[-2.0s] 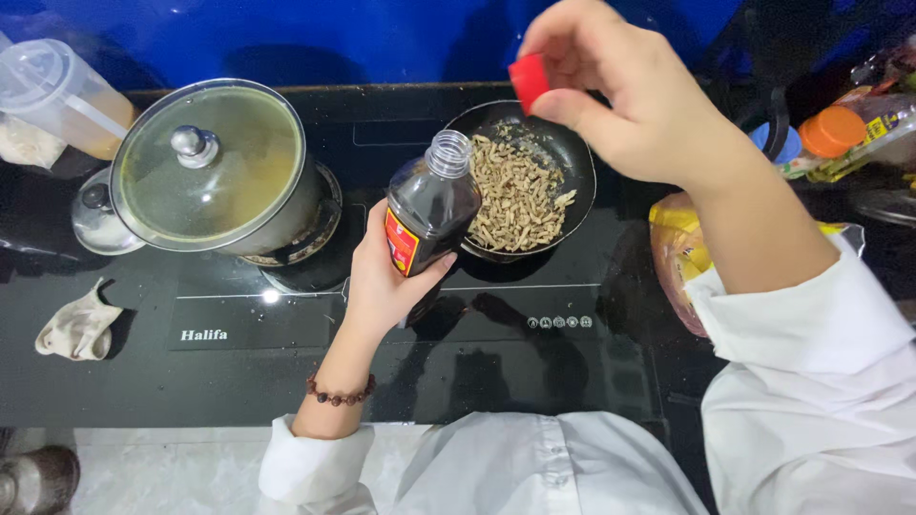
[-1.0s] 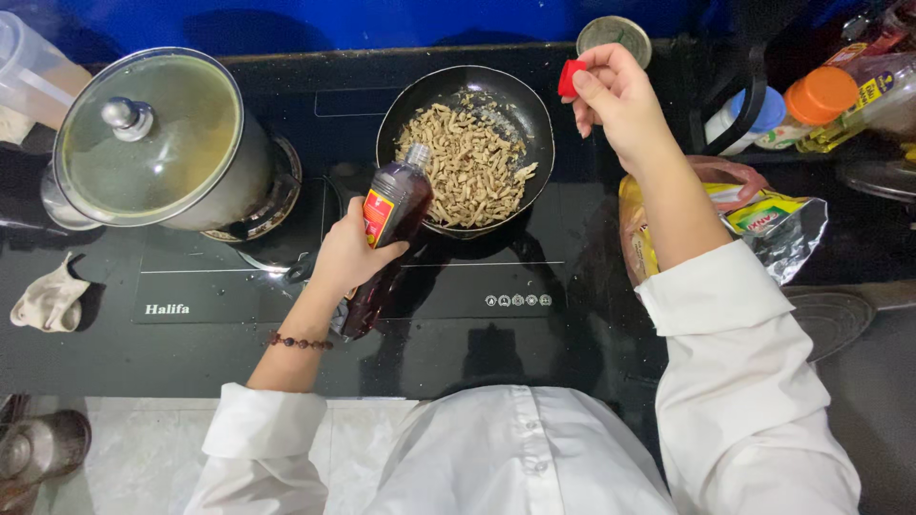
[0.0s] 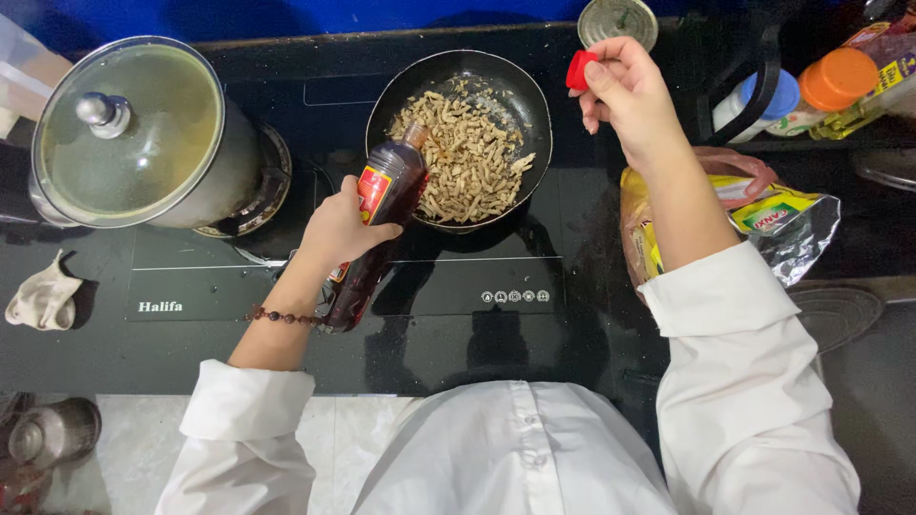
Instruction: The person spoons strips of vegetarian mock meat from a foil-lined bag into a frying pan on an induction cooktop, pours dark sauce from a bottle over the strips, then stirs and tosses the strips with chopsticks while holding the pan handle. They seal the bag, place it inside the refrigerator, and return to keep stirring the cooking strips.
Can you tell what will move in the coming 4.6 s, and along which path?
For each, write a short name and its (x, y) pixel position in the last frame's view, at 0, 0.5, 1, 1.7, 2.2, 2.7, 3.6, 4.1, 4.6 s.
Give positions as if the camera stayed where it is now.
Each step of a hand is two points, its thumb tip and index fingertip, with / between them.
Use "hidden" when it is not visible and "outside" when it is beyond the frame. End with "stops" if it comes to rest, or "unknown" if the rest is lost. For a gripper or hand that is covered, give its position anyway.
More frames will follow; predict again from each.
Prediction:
dark sauce bottle with red label: (378, 215) (379, 212) (380, 212) (380, 211) (383, 200) (412, 205) (422, 224) (449, 208) (506, 225)
red bottle cap: (581, 70) (580, 71) (582, 73) (581, 75) (567, 81) (465, 112) (464, 166) (501, 130) (583, 163)
left hand: (399, 235)/(358, 197) (399, 230)/(357, 194) (401, 231)/(358, 196) (401, 231)/(360, 195) (404, 225)/(364, 184) (421, 250)/(391, 185) (433, 275)/(411, 192) (457, 261)/(439, 166) (508, 270)/(492, 184)
right hand: (591, 65)/(590, 57) (591, 66)/(589, 60) (593, 68)/(592, 62) (595, 70)/(592, 63) (579, 77)/(575, 68) (474, 121)/(463, 99) (455, 158)/(489, 145) (510, 151)/(530, 118) (578, 177)/(599, 157)

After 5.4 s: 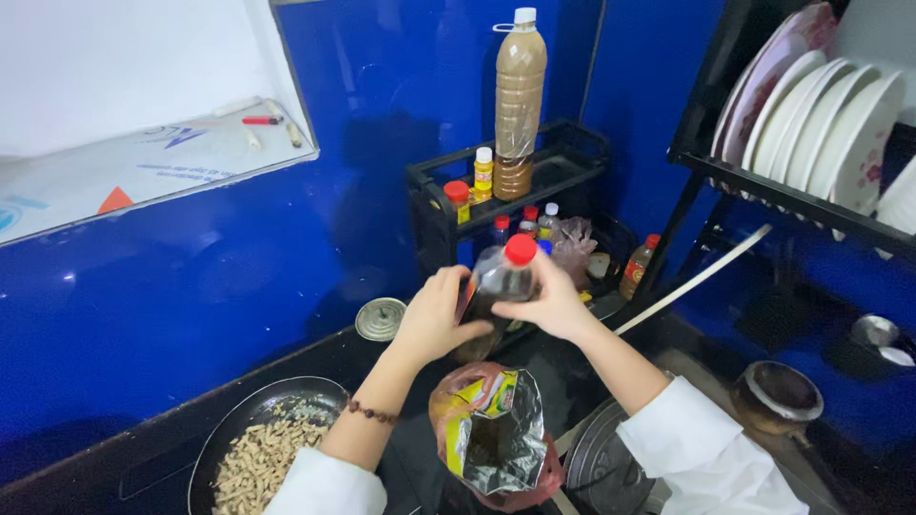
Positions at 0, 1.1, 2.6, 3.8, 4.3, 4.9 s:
dark sauce bottle with red label: (494, 298) (475, 264) hidden (484, 275) stops
red bottle cap: (520, 249) (475, 244) hidden hidden hidden hidden
black frying pan with mock meat strips: (272, 455) (272, 455) (272, 455) (292, 428) (286, 430) (295, 444)
pair of black chopsticks: hidden hidden outside (400, 413) (391, 416) (325, 411)
left hand: (488, 331)/(467, 269) (469, 333)/(467, 305) outside outside outside outside
right hand: (498, 310)/(504, 253) (463, 271)/(491, 248) outside (415, 412)/(417, 407) (386, 403)/(384, 419) (324, 395)/(321, 405)

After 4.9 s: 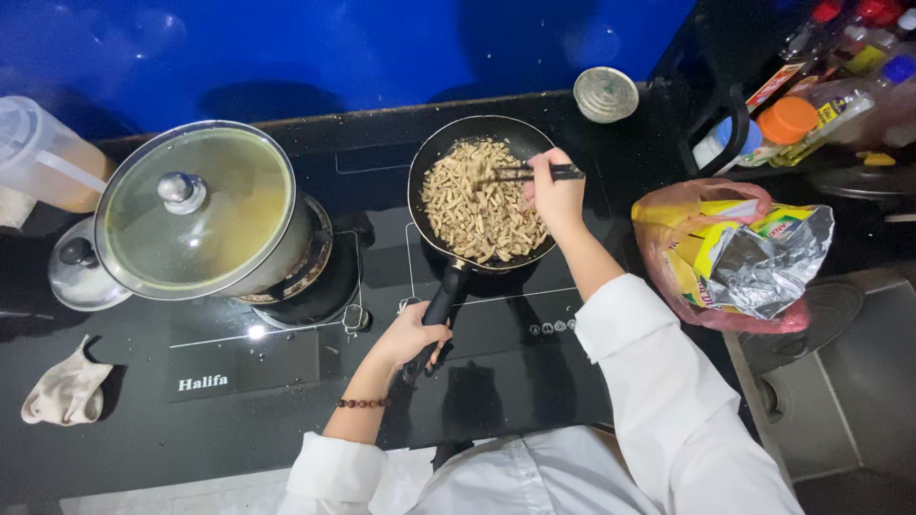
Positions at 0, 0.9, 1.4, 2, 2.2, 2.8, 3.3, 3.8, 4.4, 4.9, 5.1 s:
pair of black chopsticks: (531, 173) (547, 182) (587, 213) (515, 161) (510, 196) (519, 192) (587, 231) (537, 201) (524, 254) (542, 192) (598, 231)
left hand: (449, 335)/(446, 326) (426, 326)/(419, 316) (408, 324)/(393, 312) (411, 314)/(398, 299) (413, 315)/(398, 301) (412, 315)/(396, 300) (405, 307)/(392, 289) (404, 309)/(394, 289) (406, 312)/(392, 294) stops
right hand: (536, 156)/(529, 165) (547, 167)/(541, 176) (580, 199)/(571, 210) (518, 152)/(514, 158) (511, 183)/(508, 191) (530, 180)/(522, 189) (576, 219)/(569, 226) (543, 194)/(535, 197) (529, 239)/(524, 246) (545, 182)/(539, 189) (589, 219)/(581, 225)

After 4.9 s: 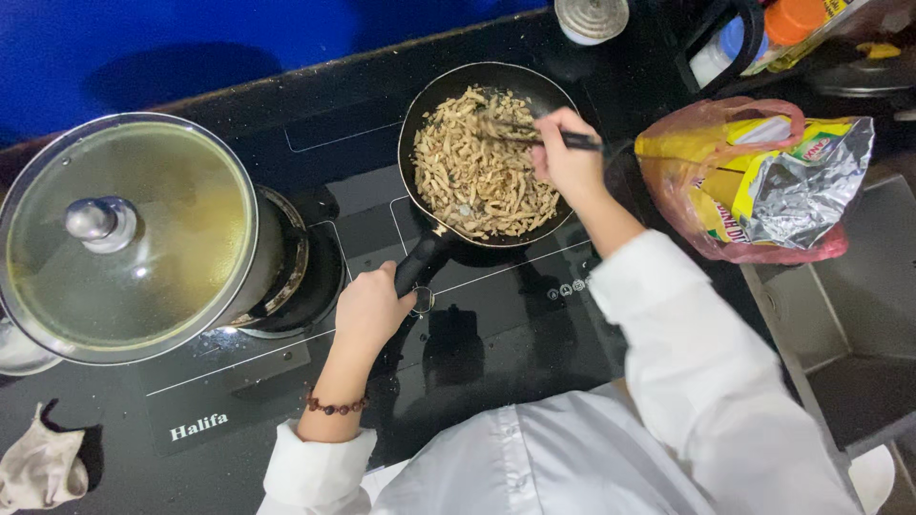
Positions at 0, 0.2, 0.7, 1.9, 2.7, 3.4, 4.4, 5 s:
pair of black chopsticks: (540, 134) (611, 171) (524, 129) (528, 180) (612, 199) (610, 269) (739, 329) (759, 323)
yellow foil-lined bag: (777, 179) (777, 179) (777, 179) (777, 179) (777, 179) (777, 179) (777, 179) (797, 173)
left hand: (413, 297)/(393, 281) (412, 298)/(392, 282) (415, 297)/(395, 283) (422, 299)/(398, 287) (415, 301)/(392, 279) (438, 308)/(412, 260) (632, 333)/(651, 313) (731, 249)/(717, 168)
right hand: (542, 122)/(536, 132) (600, 159)/(591, 167) (526, 119)/(519, 126) (532, 168)/(527, 177) (640, 187)/(621, 194) (646, 280)/(629, 274) (700, 339)/(728, 312) (722, 236)/(733, 214)

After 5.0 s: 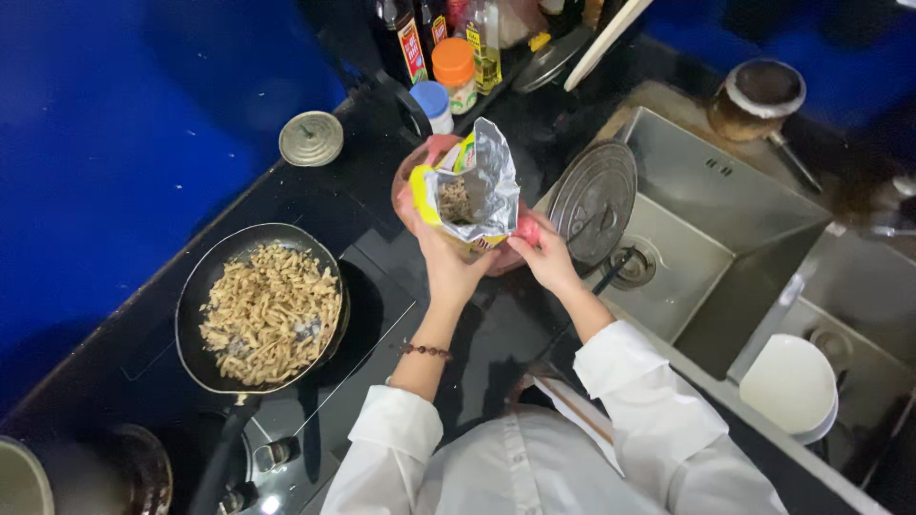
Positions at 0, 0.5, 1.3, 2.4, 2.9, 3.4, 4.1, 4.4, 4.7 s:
yellow foil-lined bag: (467, 186) (480, 198) (452, 206) (445, 187) (456, 187) stops
left hand: (498, 252)/(438, 202) (496, 239)/(478, 195) (462, 202)/(440, 195) (468, 212)/(406, 181) (415, 189)/(418, 190) (455, 173)/(445, 150) (452, 181)/(461, 182) (472, 180)/(478, 188) (455, 186)/(469, 178)
right hand: (508, 237)/(509, 213) (530, 208)/(522, 201) (536, 167)/(519, 155) (490, 167)/(475, 159) (462, 164)/(467, 165) (461, 199)/(449, 185) (464, 153)/(452, 155) (470, 143)/(444, 147) (474, 159)/(467, 170)

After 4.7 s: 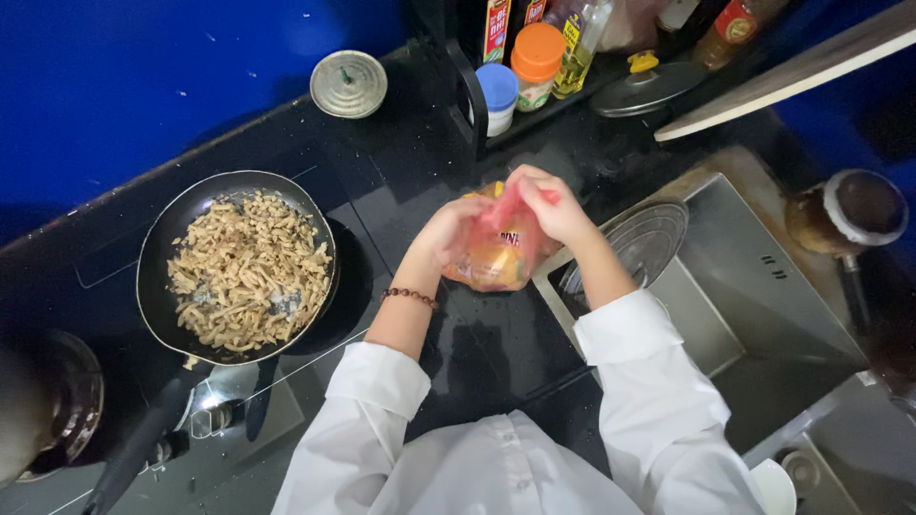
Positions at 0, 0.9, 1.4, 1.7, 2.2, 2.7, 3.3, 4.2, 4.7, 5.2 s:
pink plastic bag: (494, 237) (490, 234) (492, 226) (488, 227) (482, 223) (489, 226) (486, 226) (513, 223) (506, 229) (504, 234)
left hand: (486, 204)/(503, 200) (488, 196)/(495, 188) (469, 153)/(471, 156) (435, 162)/(432, 161) (455, 148)/(453, 144) (454, 149)/(462, 146) (456, 150)/(462, 151) (505, 215)/(499, 197) (501, 229)/(498, 218) (507, 242)/(503, 235)
right hand: (516, 185)/(504, 192) (504, 222)/(501, 199) (525, 212)/(515, 220) (523, 253)/(527, 254) (557, 193)/(540, 235) (570, 226)/(555, 265) (553, 220)/(537, 242) (509, 216)/(508, 204) (521, 206)/(523, 170) (523, 233)/(531, 168)

